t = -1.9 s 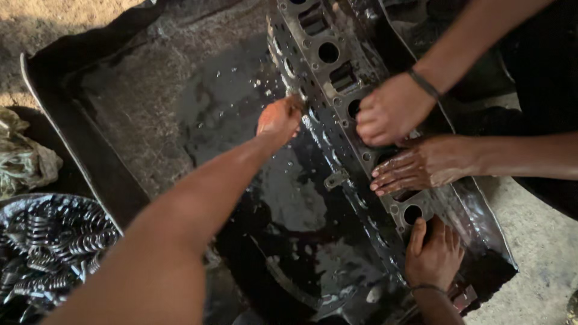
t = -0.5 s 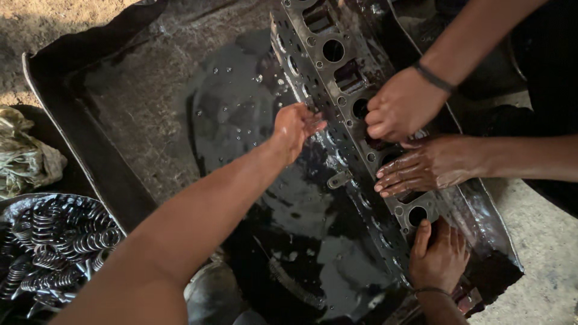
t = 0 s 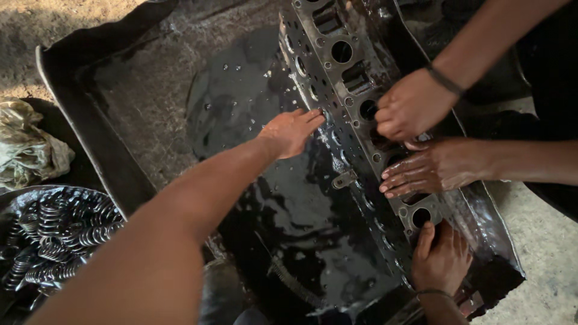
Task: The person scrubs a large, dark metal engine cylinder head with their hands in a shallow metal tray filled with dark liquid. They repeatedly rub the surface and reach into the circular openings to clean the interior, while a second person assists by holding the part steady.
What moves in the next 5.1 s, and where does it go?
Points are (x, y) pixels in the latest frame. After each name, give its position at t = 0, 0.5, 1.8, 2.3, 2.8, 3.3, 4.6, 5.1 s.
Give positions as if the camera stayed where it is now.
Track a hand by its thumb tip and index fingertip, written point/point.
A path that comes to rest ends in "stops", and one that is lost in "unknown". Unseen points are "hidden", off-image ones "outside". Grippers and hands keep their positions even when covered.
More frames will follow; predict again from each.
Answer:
small dark scrubbing pad: (317, 121) (319, 116) (306, 120) (312, 145) (329, 147) (327, 130) (332, 150) (325, 130)
left hand: (307, 138)/(320, 116) (318, 124)/(315, 109) (306, 156)/(307, 139) (309, 160)/(307, 151) (332, 154)/(334, 146) (331, 136)/(323, 131) (330, 140)/(330, 157) (320, 144)/(319, 145)

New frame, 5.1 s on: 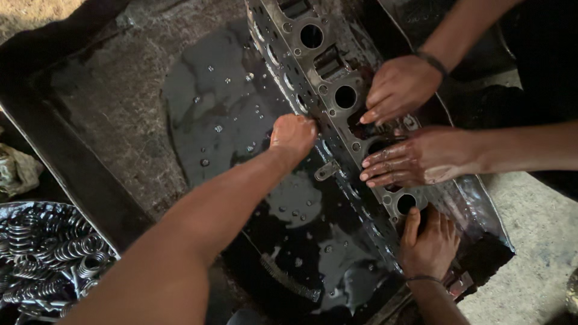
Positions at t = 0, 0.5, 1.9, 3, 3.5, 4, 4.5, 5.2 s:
small dark scrubbing pad: (310, 119) (309, 42) (311, 42) (287, 133) hidden hidden hidden outside
left hand: (306, 134)/(305, 135) (313, 50)/(288, 0) (316, 47)/(317, 42) (281, 154)/(288, 138) (312, 107)/(309, 106) (317, 26)/(298, 21) (299, 26)/(289, 15) outside
right hand: (414, 210)/(431, 203) (415, 211)/(431, 204) (414, 212)/(430, 205) (411, 215)/(429, 208) (408, 218)/(423, 212) (407, 220)/(423, 214) (408, 219)/(423, 213) (410, 218)/(428, 209)

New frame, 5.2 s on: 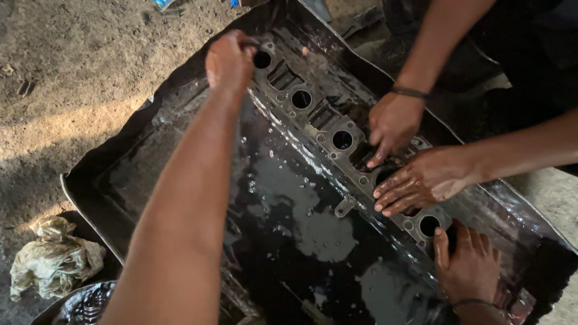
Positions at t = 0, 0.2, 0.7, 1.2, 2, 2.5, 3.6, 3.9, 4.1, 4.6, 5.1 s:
small dark scrubbing pad: (247, 45) (229, 57) (263, 107) (276, 127) (282, 139) (269, 113) (264, 107) (251, 108) (261, 109) (268, 102) (266, 119)
left hand: (249, 48)/(250, 45) (231, 62)/(229, 62) (263, 111)/(264, 109) (281, 129)/(275, 131) (277, 134)/(281, 134) (263, 109)/(263, 106) (267, 111)/(268, 101) (252, 131)/(256, 103) (270, 121)/(263, 96) (268, 109)/(272, 90) (263, 121)/(264, 100)

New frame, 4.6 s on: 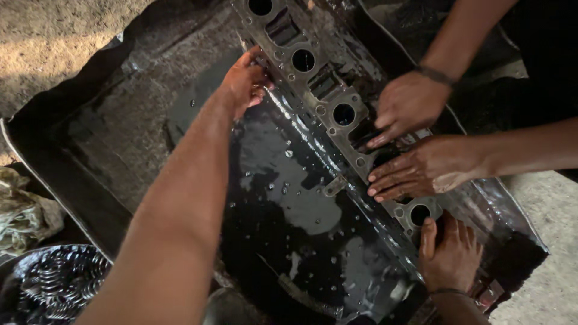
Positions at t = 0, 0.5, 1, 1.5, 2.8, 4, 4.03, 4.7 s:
small dark scrubbing pad: (261, 65) (258, 85) (254, 104) (280, 119) (273, 84) hidden hidden (289, 106)
left hand: (260, 73)/(267, 51) (253, 87)/(256, 63) (259, 117)/(255, 105) (276, 115)/(279, 117) (251, 56)/(285, 75) (286, 158)/(285, 154) (288, 152)/(287, 150) (286, 112)/(289, 103)

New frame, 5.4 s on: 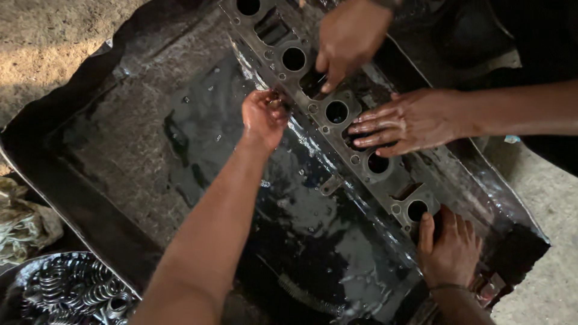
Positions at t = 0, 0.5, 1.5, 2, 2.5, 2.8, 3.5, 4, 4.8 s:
small dark scrubbing pad: (281, 102) (278, 97) (289, 118) (294, 120) (301, 129) (252, 128) (307, 151) (315, 152) (309, 158)
left hand: (267, 93)/(270, 97) (270, 87)/(272, 96) (283, 111)/(289, 119) (289, 144)/(297, 123) (304, 140)/(304, 138) (263, 136)/(254, 132) (309, 152)/(314, 142) (317, 161)/(316, 139) (310, 158)/(311, 149)

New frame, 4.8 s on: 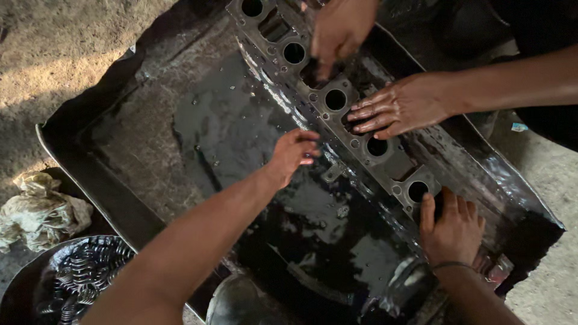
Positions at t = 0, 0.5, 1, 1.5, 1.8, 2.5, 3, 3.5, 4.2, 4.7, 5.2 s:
small dark scrubbing pad: (312, 146) (301, 181) (287, 186) (359, 221) (360, 232) (375, 255) (453, 269) (457, 244) (451, 242) (453, 246) (436, 237)
left hand: (313, 145)/(314, 137) (300, 186)/(297, 185) (299, 194)/(297, 188) (355, 213)/(354, 213) (355, 228)/(361, 226) (329, 219)/(331, 221) (332, 219)/(335, 220) (328, 221)/(331, 223) (330, 219)/(331, 219) (333, 218)/(334, 220) (368, 204)/(380, 187)
right hand: (427, 195)/(445, 187) (425, 193)/(442, 185) (425, 193)/(439, 193) (361, 240)/(372, 219) (364, 235)/(367, 224) (367, 261)/(381, 250) (445, 264)/(452, 257) (440, 237)/(452, 235) (441, 246)/(444, 250) (439, 234)/(449, 250) (443, 250)/(433, 254)

